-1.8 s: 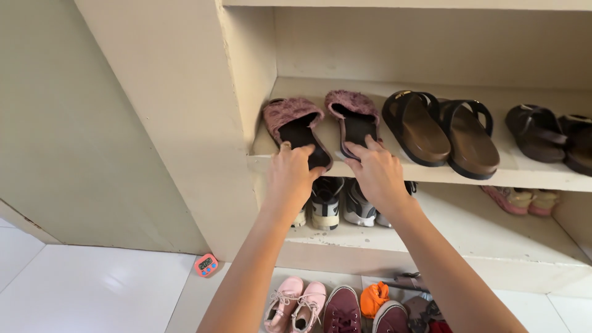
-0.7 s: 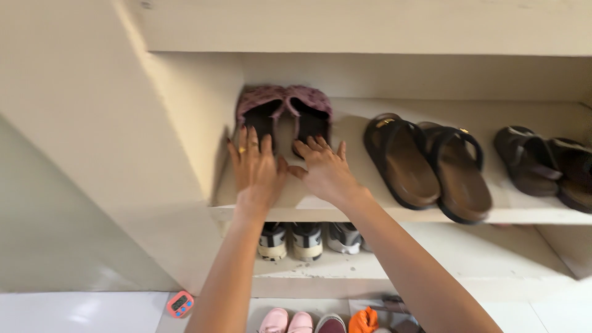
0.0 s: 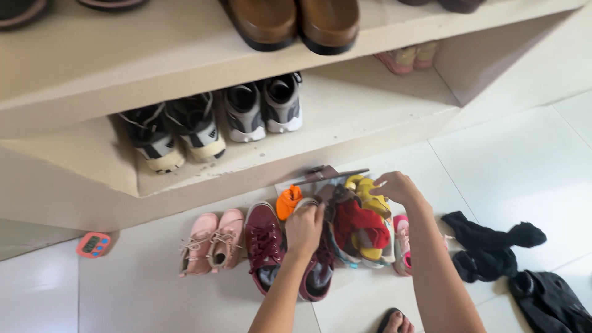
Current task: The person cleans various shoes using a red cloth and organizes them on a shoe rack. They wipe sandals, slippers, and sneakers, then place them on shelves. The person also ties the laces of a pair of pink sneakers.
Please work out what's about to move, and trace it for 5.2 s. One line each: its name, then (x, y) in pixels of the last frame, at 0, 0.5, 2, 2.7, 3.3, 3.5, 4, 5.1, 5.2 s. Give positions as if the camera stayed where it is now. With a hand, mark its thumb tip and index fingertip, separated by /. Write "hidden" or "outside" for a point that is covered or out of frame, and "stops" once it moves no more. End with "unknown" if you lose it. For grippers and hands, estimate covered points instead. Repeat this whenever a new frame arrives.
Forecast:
brown slide sandal with bow: (328, 175) (329, 176) outside outside outside stops
brown slide sandal with bow: (337, 198) (337, 198) (337, 198) (337, 198) (337, 198) (337, 198) (318, 195) outside outside
red cloth: (359, 225) (373, 231) (313, 246) stops
left hand: (325, 205)/(318, 209) (358, 236)/(355, 220) outside (115, 91)/(41, 65) (274, 139)/(257, 149) (312, 194)/(298, 193) (298, 211)/(283, 201) (103, 69)/(61, 40) (110, 71)/(69, 45)
right hand: (372, 194)/(376, 186) (370, 183)/(366, 161) (132, 46)/outside (34, 28)/outside (321, 133)/(319, 124) (355, 213)/(367, 210) (342, 226)/(350, 218) outside outside

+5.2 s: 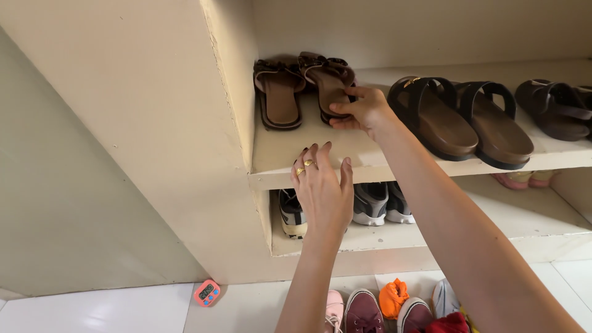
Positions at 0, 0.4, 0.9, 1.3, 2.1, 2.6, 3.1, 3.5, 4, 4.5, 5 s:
brown slide sandal with bow: (330, 87) (354, 90) stops
black-strap sandal with brown footbed: (433, 117) (417, 116) (402, 89) (376, 83) (392, 89) stops
black-strap sandal with brown footbed: (494, 124) (494, 124) (494, 124) (494, 124) (417, 84) (417, 90) stops
yellow slide sandal: (481, 311) (481, 311) (481, 311) (481, 311) (481, 311) (481, 311) (481, 311) (467, 321) (467, 319) outside (524, 63)
yellow slide sandal: (507, 316) (507, 316) (507, 316) (507, 316) (507, 316) (507, 316) (477, 325) (479, 325) (488, 324) outside (530, 65)
left hand: (347, 161)/(327, 145) (357, 168)/(341, 146) (380, 166)/(369, 147) (385, 168)/(372, 151) (401, 172)/(388, 154) (421, 196)/(426, 186) (443, 280)/(425, 283) (444, 276)/(431, 277) (437, 266)/(427, 265) (424, 194)/(420, 189) (463, 141)/(455, 118)
right hand: (336, 106)/(347, 90) (367, 117)/(386, 92) (391, 107)/(410, 75) (361, 105)/(377, 87) (405, 107)/(429, 79) (429, 147)/(433, 138) outside/(480, 326) outside outside/(504, 330) outside/(566, 239) (462, 99)/(490, 80)

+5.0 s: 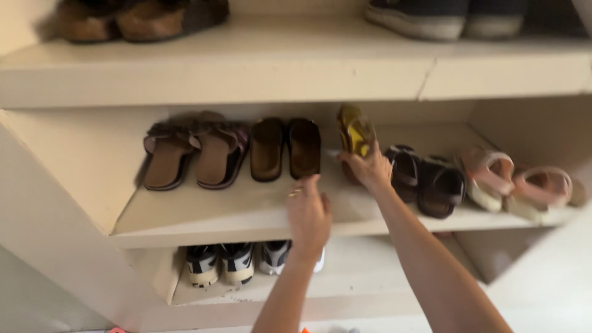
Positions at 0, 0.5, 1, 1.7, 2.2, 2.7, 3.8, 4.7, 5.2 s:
yellow slide sandal: (352, 139) (336, 136) (337, 136) (334, 146) stops
small dark brown sandal: (403, 171) (403, 171) (403, 171) (403, 171) (403, 171) (403, 171) (400, 135) (397, 135) (392, 133)
small dark brown sandal: (440, 185) (440, 185) (440, 185) (440, 185) (440, 185) (440, 185) (431, 132) (433, 134) (422, 142)
small pink strap sandal: (486, 178) (486, 178) (486, 178) (486, 178) (473, 169) outside hidden hidden hidden
small pink strap sandal: (540, 192) (540, 192) (540, 192) (540, 192) (518, 185) outside (424, 291) stops
left hand: (323, 196)/(315, 175) (348, 179)/(339, 160) (348, 171)/(331, 162) (383, 187)/(364, 169) (398, 201)/(380, 174) (405, 261)/(410, 248) (377, 183)/(359, 173) stops
right hand: (338, 153)/(366, 136) (346, 148)/(371, 138) (355, 157)/(374, 148) (447, 167)/(476, 152) (480, 180)/(485, 179) (422, 325)/(413, 319) (409, 129)/(419, 128) (391, 158)/(402, 147) (421, 147)/(435, 123)

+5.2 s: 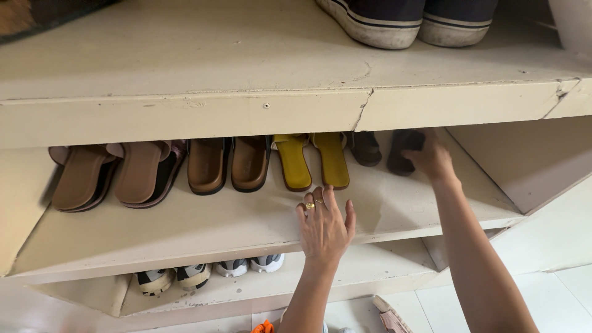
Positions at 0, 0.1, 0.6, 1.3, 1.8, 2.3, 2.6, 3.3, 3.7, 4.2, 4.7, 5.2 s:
small dark brown sandal: (405, 152) (398, 147) (423, 157) stops
small pink strap sandal: hidden hidden outside outside (456, 283) (456, 194) (451, 202) (443, 178) (442, 154) (441, 159) (438, 156) (430, 158)
small pink strap sandal: (390, 315) (390, 315) (390, 315) (402, 331) (556, 312) (478, 195) (481, 196) (477, 185) (472, 152) stops
left hand: (348, 203)/(327, 188) (348, 202)/(329, 187) (349, 208)/(344, 194) outside outside/(449, 318) (439, 235)/(451, 198) (439, 237)/(446, 207) (395, 216)/(377, 189) (409, 220)/(386, 191) stops
right hand: (402, 152)/(420, 126) (399, 144)/(412, 120) (436, 258)/(423, 253) outside/(389, 314) (562, 290)/(535, 258) (507, 190)/(509, 178) (472, 207)/(476, 199) (477, 177)/(473, 169) (459, 129)/(464, 120) (425, 142)/(447, 119) (384, 152)/(395, 127) (410, 153)/(441, 129)

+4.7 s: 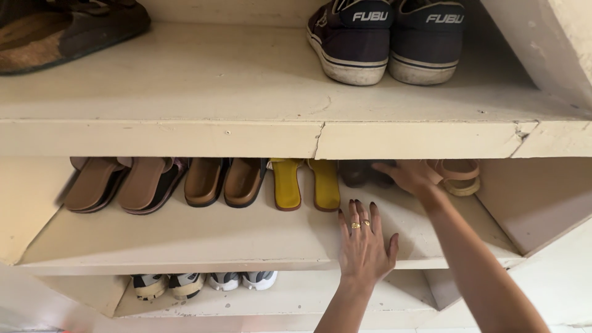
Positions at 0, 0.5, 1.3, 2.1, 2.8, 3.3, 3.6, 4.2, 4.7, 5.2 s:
yellow slide sandal: (287, 184) (287, 184) (287, 184) (287, 184) (285, 163) (279, 167) (283, 173) (307, 166) stops
yellow slide sandal: (325, 185) (325, 185) (325, 185) (325, 185) (324, 159) (330, 175) stops
small dark brown sandal: (353, 173) (353, 173) (353, 173) (353, 173) (353, 173) (339, 157) (351, 162) (381, 148) stops
small dark brown sandal: (381, 174) (381, 174) (381, 174) (381, 174) (381, 174) (376, 152) (383, 159) (419, 150) stops
small pink strap sandal: (459, 177) (459, 177) (459, 177) (456, 166) (476, 163) stops
left hand: (394, 233)/(369, 203) (393, 233)/(369, 203) (393, 232)/(368, 203) (393, 230)/(366, 200) (301, 202)/(282, 179) (296, 202)/(280, 185) (305, 204)/(288, 186) (293, 320)/(303, 310) (232, 309)/(237, 304) (246, 308)/(251, 302)
right hand: (377, 168)/(388, 143) (401, 169)/(435, 146) (405, 182)/(427, 147) (442, 164)/(454, 150) (313, 189)/(327, 163) (339, 168)/(353, 149) (347, 172)/(364, 155) (325, 251)/(330, 247) outside outside

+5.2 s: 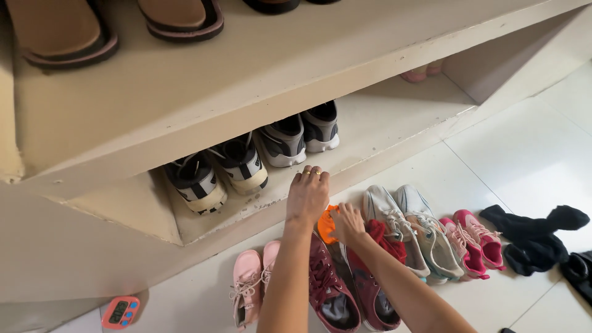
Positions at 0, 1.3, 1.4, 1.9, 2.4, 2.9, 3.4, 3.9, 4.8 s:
orange sock: (328, 224) (445, 151) (435, 171) (430, 195) (458, 169) (512, 173) stops
red cloth: (381, 242) (381, 242) (381, 242) (381, 242) (381, 242) (381, 242) (427, 207) outside outside
maroon sneaker: (372, 287) (372, 287) (372, 287) (372, 287) (372, 287) (372, 287) (373, 256) (382, 223) (361, 224)
gray sock: (386, 307) (386, 307) (386, 307) (386, 307) (386, 307) (386, 307) (380, 270) (393, 230) (403, 308)
left hand: (319, 187)/(322, 179) (425, 151)/(394, 153) (419, 162)/(391, 161) (425, 195)/(391, 188) (388, 190)/(361, 175) (371, 265)/(354, 252) (358, 256)/(356, 248) (370, 219)/(365, 217) (350, 232)/(343, 227)
right hand: (331, 234)/(331, 214) (447, 136)/(433, 142) (440, 160)/(430, 164) (427, 179)/(420, 190) (467, 167)/(452, 170) (411, 207)/(400, 199) (442, 196)/(429, 190) (394, 320)/(375, 303) (405, 296)/(394, 287)

